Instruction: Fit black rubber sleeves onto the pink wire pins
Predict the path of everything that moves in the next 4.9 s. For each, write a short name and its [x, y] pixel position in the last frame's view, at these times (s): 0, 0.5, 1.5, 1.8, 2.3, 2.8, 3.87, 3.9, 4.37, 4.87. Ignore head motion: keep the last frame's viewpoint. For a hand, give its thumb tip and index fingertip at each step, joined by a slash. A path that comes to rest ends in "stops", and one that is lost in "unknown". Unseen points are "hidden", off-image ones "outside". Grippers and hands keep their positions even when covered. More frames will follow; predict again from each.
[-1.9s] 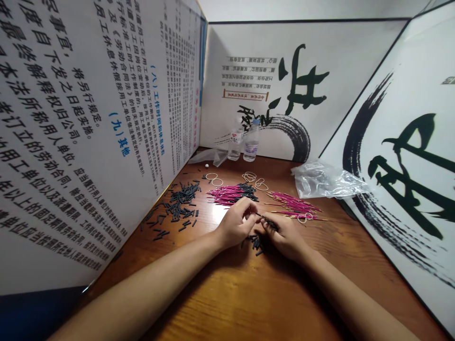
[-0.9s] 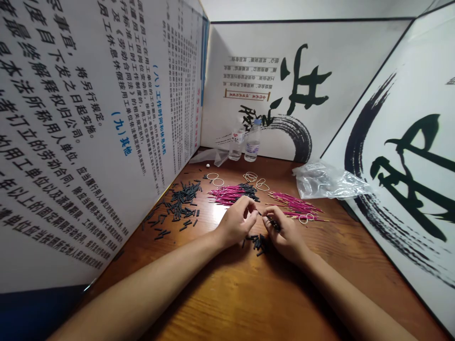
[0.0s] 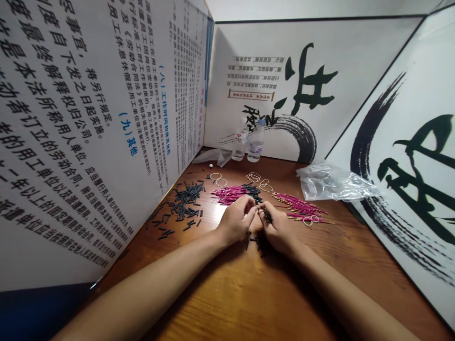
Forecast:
bunch of pink wires with black sleeves: [267, 216] [284, 210] [278, 204] [269, 212] [264, 214] [271, 210] [281, 205] [280, 206] [273, 215] [271, 217]
left hand: [256, 209]/[256, 211] [263, 233]/[267, 230] [265, 220]/[267, 218] [266, 221]/[265, 220] [265, 218]/[265, 217] [262, 211]/[259, 211] [244, 195]/[243, 201] [247, 197]/[246, 203] [250, 200]/[250, 206] [260, 207]/[252, 205]
right hand: [259, 213]/[257, 215] [272, 207]/[280, 215] [274, 207]/[266, 203] [270, 206]/[257, 205] [262, 210]/[252, 207] [260, 212]/[262, 217] [270, 207]/[271, 207] [269, 208]/[271, 207] [262, 213]/[259, 221] [260, 213]/[254, 216]

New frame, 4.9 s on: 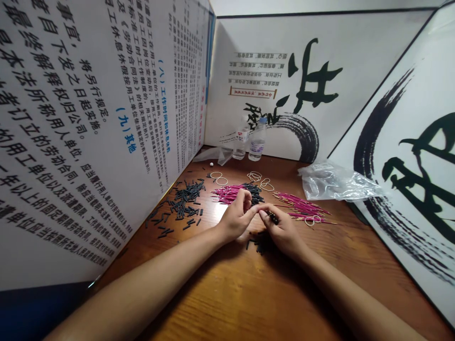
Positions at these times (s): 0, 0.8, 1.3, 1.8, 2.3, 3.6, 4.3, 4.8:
bunch of pink wires with black sleeves: [272, 217] [272, 216] [282, 214] [289, 213] [287, 213] [282, 212] [278, 213] [277, 214]
left hand: [260, 206]/[253, 204] [258, 208]/[255, 207] [256, 210]/[257, 210] [256, 215]/[258, 212] [265, 244]/[265, 235] [294, 278]/[293, 272] [274, 250]/[269, 243] [270, 236]/[268, 236]

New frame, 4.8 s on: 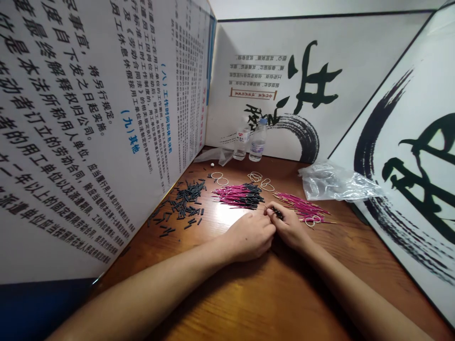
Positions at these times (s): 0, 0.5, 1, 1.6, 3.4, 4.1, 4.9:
bunch of pink wires with black sleeves: [277, 213] [275, 218] [273, 219] [274, 218] [303, 204] [300, 203] [302, 213]
left hand: [270, 235]/[268, 236] [255, 202]/[254, 210] [256, 203]/[254, 209] [258, 205]/[255, 207] [259, 216]/[260, 219] [274, 254]/[274, 244] [272, 245]/[272, 245]
right hand: [266, 210]/[266, 217] [263, 213]/[257, 218] [261, 215]/[255, 220] [261, 214]/[256, 217] [284, 198]/[293, 212] [288, 201]/[295, 209] [307, 220]/[302, 220]

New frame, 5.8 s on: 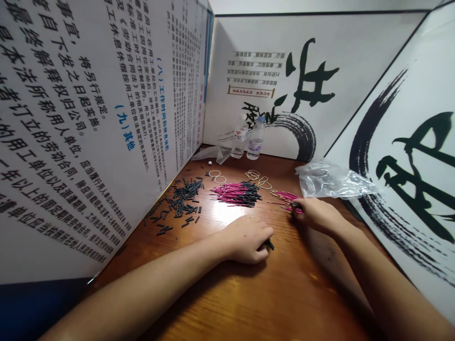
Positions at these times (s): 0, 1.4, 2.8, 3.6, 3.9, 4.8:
bunch of pink wires with black sleeves: [296, 208] [274, 208] [272, 210] stops
left hand: [266, 249]/[264, 242] [252, 203]/[250, 212] [255, 203]/[253, 204] [256, 204]/[254, 206] [256, 208]/[256, 207] [256, 204]/[254, 207]
right hand: [297, 213]/[296, 215] [260, 207]/[265, 214] [257, 209]/[258, 217] [258, 210]/[258, 216] [259, 215]/[260, 219] [257, 210]/[255, 219]

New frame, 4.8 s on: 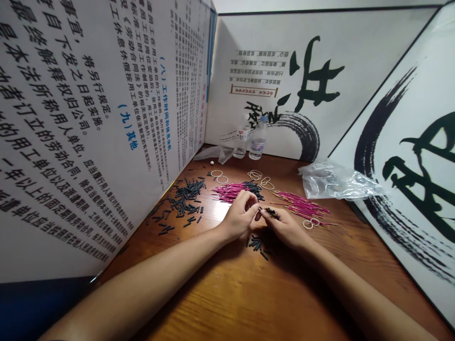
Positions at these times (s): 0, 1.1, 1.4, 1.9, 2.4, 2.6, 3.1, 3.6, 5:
left hand: [259, 205]/[257, 207] [259, 207]/[259, 210] [260, 207]/[258, 208] [260, 208]/[259, 210] [263, 214]/[265, 213] [262, 212]/[263, 213] [263, 212]/[264, 212] [239, 192]/[239, 197] [275, 251]/[280, 247]

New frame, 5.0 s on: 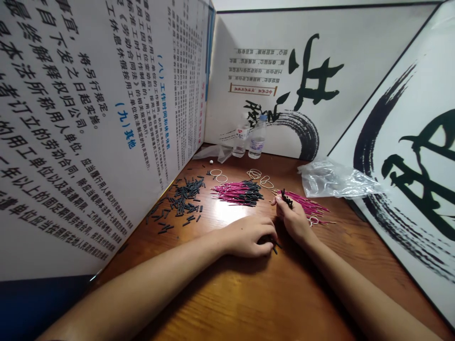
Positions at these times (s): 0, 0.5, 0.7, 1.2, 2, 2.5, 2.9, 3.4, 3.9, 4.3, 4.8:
bunch of pink wires with black sleeves: hidden hidden [281, 201] [280, 204] [277, 212] [275, 213] [274, 213] [274, 213] [275, 214] [272, 212] [292, 203]
left hand: [273, 249]/[279, 245] [270, 240]/[269, 240] [269, 245]/[270, 239] [266, 248]/[263, 245] [258, 210]/[256, 208] [258, 210]/[257, 209] [259, 207]/[257, 204] [257, 206]/[256, 205] [258, 208]/[258, 208] [258, 208]/[258, 207] [262, 239]/[264, 234]

